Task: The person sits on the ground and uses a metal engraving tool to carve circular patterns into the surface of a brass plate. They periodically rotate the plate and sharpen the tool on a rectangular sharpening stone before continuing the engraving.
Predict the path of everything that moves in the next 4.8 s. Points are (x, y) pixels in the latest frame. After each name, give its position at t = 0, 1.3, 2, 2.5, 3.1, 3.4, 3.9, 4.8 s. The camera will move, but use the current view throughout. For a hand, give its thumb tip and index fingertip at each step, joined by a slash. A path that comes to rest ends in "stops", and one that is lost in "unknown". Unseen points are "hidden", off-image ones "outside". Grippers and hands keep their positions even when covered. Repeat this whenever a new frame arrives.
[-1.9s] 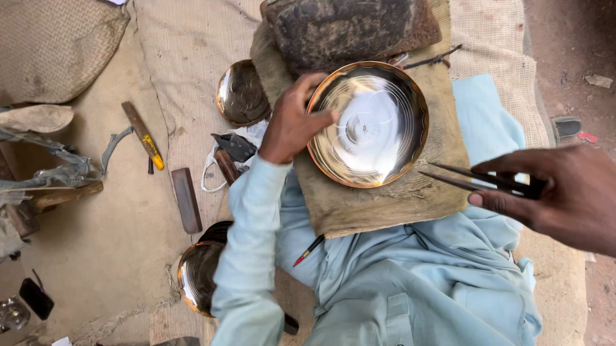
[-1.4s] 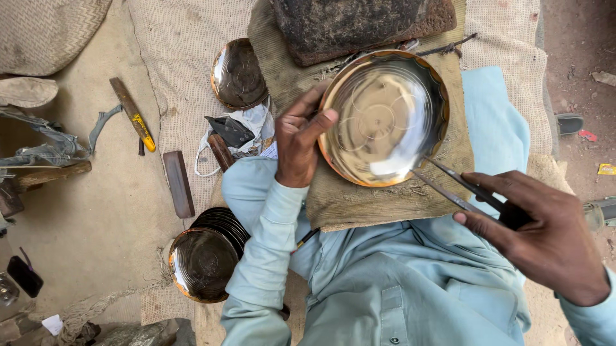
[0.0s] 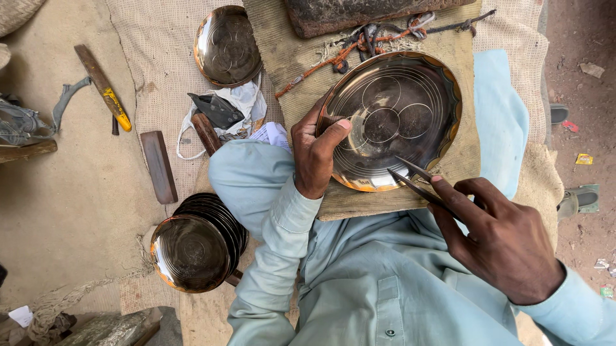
engraved brass plate: (390, 121) (389, 120) (388, 122) (386, 122) (388, 121) (386, 121) (377, 119) (378, 120)
two-pronged metal engraving compass: (430, 189) (433, 168) (432, 169) (427, 161) (428, 165) (409, 171) (371, 147) (404, 170)
left hand: (343, 125)/(346, 94) (343, 135)/(348, 99) (344, 136)/(350, 96) (343, 140)/(350, 96) stops
right hand: (439, 215)/(433, 177) (437, 186)/(438, 153) (435, 188)/(434, 158) (433, 182)/(432, 149) (435, 187)/(430, 152) (441, 201)/(401, 171) (403, 181)/(401, 162) (412, 206)/(420, 187)

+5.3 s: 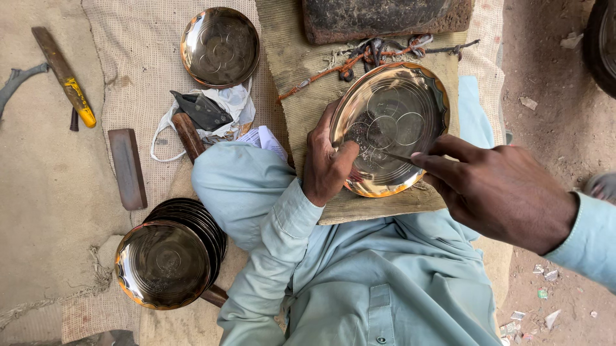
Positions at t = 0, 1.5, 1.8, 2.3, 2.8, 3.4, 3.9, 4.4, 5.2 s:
engraved brass plate: (389, 130) (397, 131) (395, 131) (393, 129) (396, 128) (394, 128) (401, 122) (216, 22) (259, 9)
engraved brass plate: (163, 264) (163, 264) (163, 264) (163, 264) (163, 264) (163, 264) (163, 264) (163, 264) (186, 283)
two-pronged metal engraving compass: (416, 161) (430, 174) (418, 170) (408, 181) (428, 159) (416, 174) (450, 192) (483, 209) (477, 186)
left hand: (351, 145)/(356, 96) (360, 169)/(360, 112) (364, 170)/(360, 106) (363, 166)/(363, 110) (364, 165)/(364, 108) (359, 166)/(358, 110) (357, 150)/(351, 114) (162, 46)/(163, 50) (129, 246)/(114, 253)
right hand: (453, 190)/(421, 156) (449, 196)/(428, 169) (453, 198)/(414, 159) (416, 215)/(420, 199) (443, 184)/(419, 153) (421, 181)/(445, 206) (393, 184)/(414, 177) (469, 219)/(472, 200) (467, 203)/(474, 174)

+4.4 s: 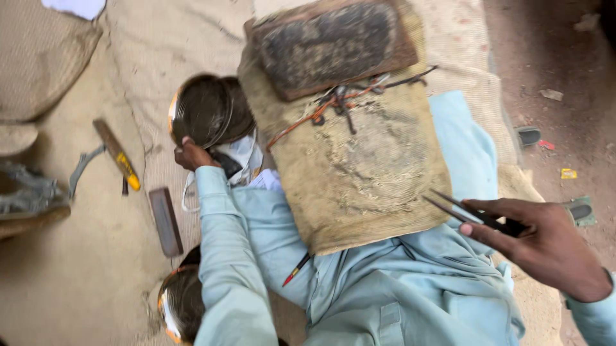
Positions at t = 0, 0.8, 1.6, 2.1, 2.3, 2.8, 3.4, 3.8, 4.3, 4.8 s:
engraved brass plate: (201, 111) (223, 96) stops
engraved brass plate: (187, 306) (211, 316) (262, 200) (397, 147) (391, 146) (385, 148) (384, 147) (384, 149) (379, 150) (378, 151)
two-pronged metal engraving compass: (476, 217) (463, 196) (472, 191) (433, 210) (431, 208) (430, 206) (427, 198) (409, 181) (430, 185) (429, 185)
left hand: (184, 127)/(186, 129) (179, 289)/(170, 296) (223, 232)/(212, 226) (358, 186)/(342, 145) (355, 185)/(340, 146) stops
right hand: (461, 230)/(467, 209) (454, 214)/(460, 184) (469, 210)/(471, 178) (434, 232)/(437, 201) (434, 229)/(436, 197) (433, 228)/(433, 194) (435, 221)/(425, 184) (434, 197)/(414, 177) (430, 205)/(432, 176) (429, 207)/(427, 174)

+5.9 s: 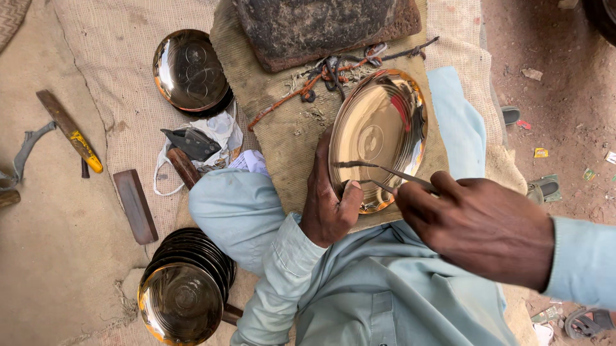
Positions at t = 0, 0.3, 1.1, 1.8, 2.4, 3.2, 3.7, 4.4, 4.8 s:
engraved brass plate: (378, 140) (377, 140) (371, 143) (365, 137) (356, 147) (363, 144) stops
two-pronged metal engraving compass: (412, 185) (418, 172) (416, 181) (457, 178) (496, 175) (456, 208) (410, 203) (400, 185) (399, 181)
left hand: (350, 185)/(334, 126) (348, 184)/(333, 125) (349, 185)/(331, 127) (344, 184)/(328, 125) (315, 172)/(279, 167) (317, 132)/(312, 103) (325, 149)/(304, 109) stops
right hand: (434, 226)/(418, 200) (451, 204)/(408, 181) (417, 178)/(450, 209) (403, 170)/(420, 168) (477, 194)/(489, 170) (450, 229)/(455, 193) (415, 227)/(414, 194) (412, 208)/(397, 174) (410, 195)/(398, 174)

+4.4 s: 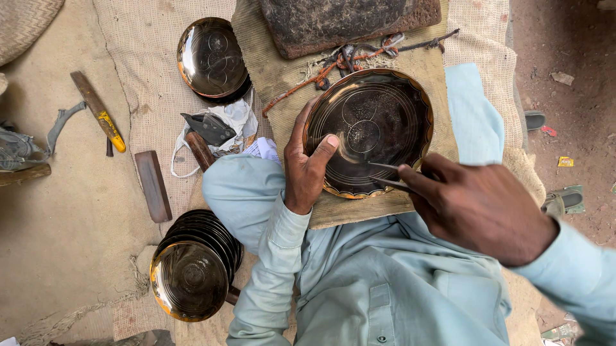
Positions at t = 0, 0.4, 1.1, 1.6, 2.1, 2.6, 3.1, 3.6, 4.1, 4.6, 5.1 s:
two-pronged metal engraving compass: (405, 178) (405, 174) (413, 172) (387, 167) (368, 165) (399, 182) (412, 175) (415, 175) (412, 177) (379, 172) (408, 180)
left hand: (332, 137)/(316, 99) (332, 136)/(315, 98) (334, 139)/(317, 100) (332, 144)/(322, 99) (329, 147)/(326, 102) (330, 147)/(327, 102) (334, 149)/(323, 103) (335, 149)/(325, 103) (336, 151)/(327, 104) (331, 151)/(325, 102) (330, 145)/(323, 101)
right hand: (415, 201)/(402, 167) (414, 188)/(404, 167) (411, 191)/(413, 162) (430, 200)/(392, 159) (400, 209)/(387, 188) (435, 227)/(439, 211) (421, 189)/(406, 164) (424, 189)/(409, 164) (425, 192)/(405, 167) (422, 209)/(379, 178) (458, 210)/(467, 199)

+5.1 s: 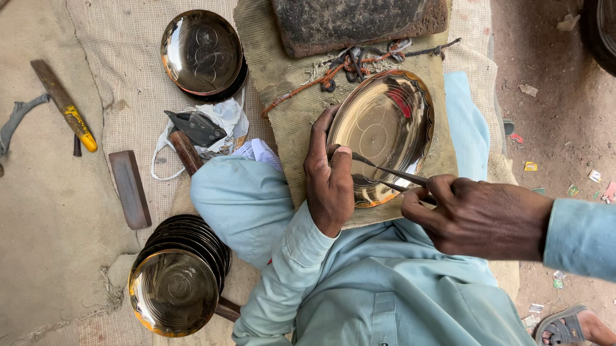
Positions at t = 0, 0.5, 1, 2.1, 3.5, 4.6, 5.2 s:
engraved brass plate: (380, 138) (379, 139) (380, 139) (383, 137) (391, 129) stops
two-pronged metal engraving compass: (410, 185) (420, 171) (407, 182) (404, 158) (433, 197) (414, 163) (433, 170)
left hand: (341, 149)/(335, 104) (340, 151)/(336, 107) (341, 152)/(337, 108) (346, 125)/(355, 84) (357, 144)/(335, 94) stops
right hand: (460, 215)/(468, 204) (427, 193)/(415, 156) (410, 183)/(438, 209) (430, 175)/(450, 167) (432, 219)/(435, 187) (437, 180)/(418, 161) (437, 190)/(433, 158)

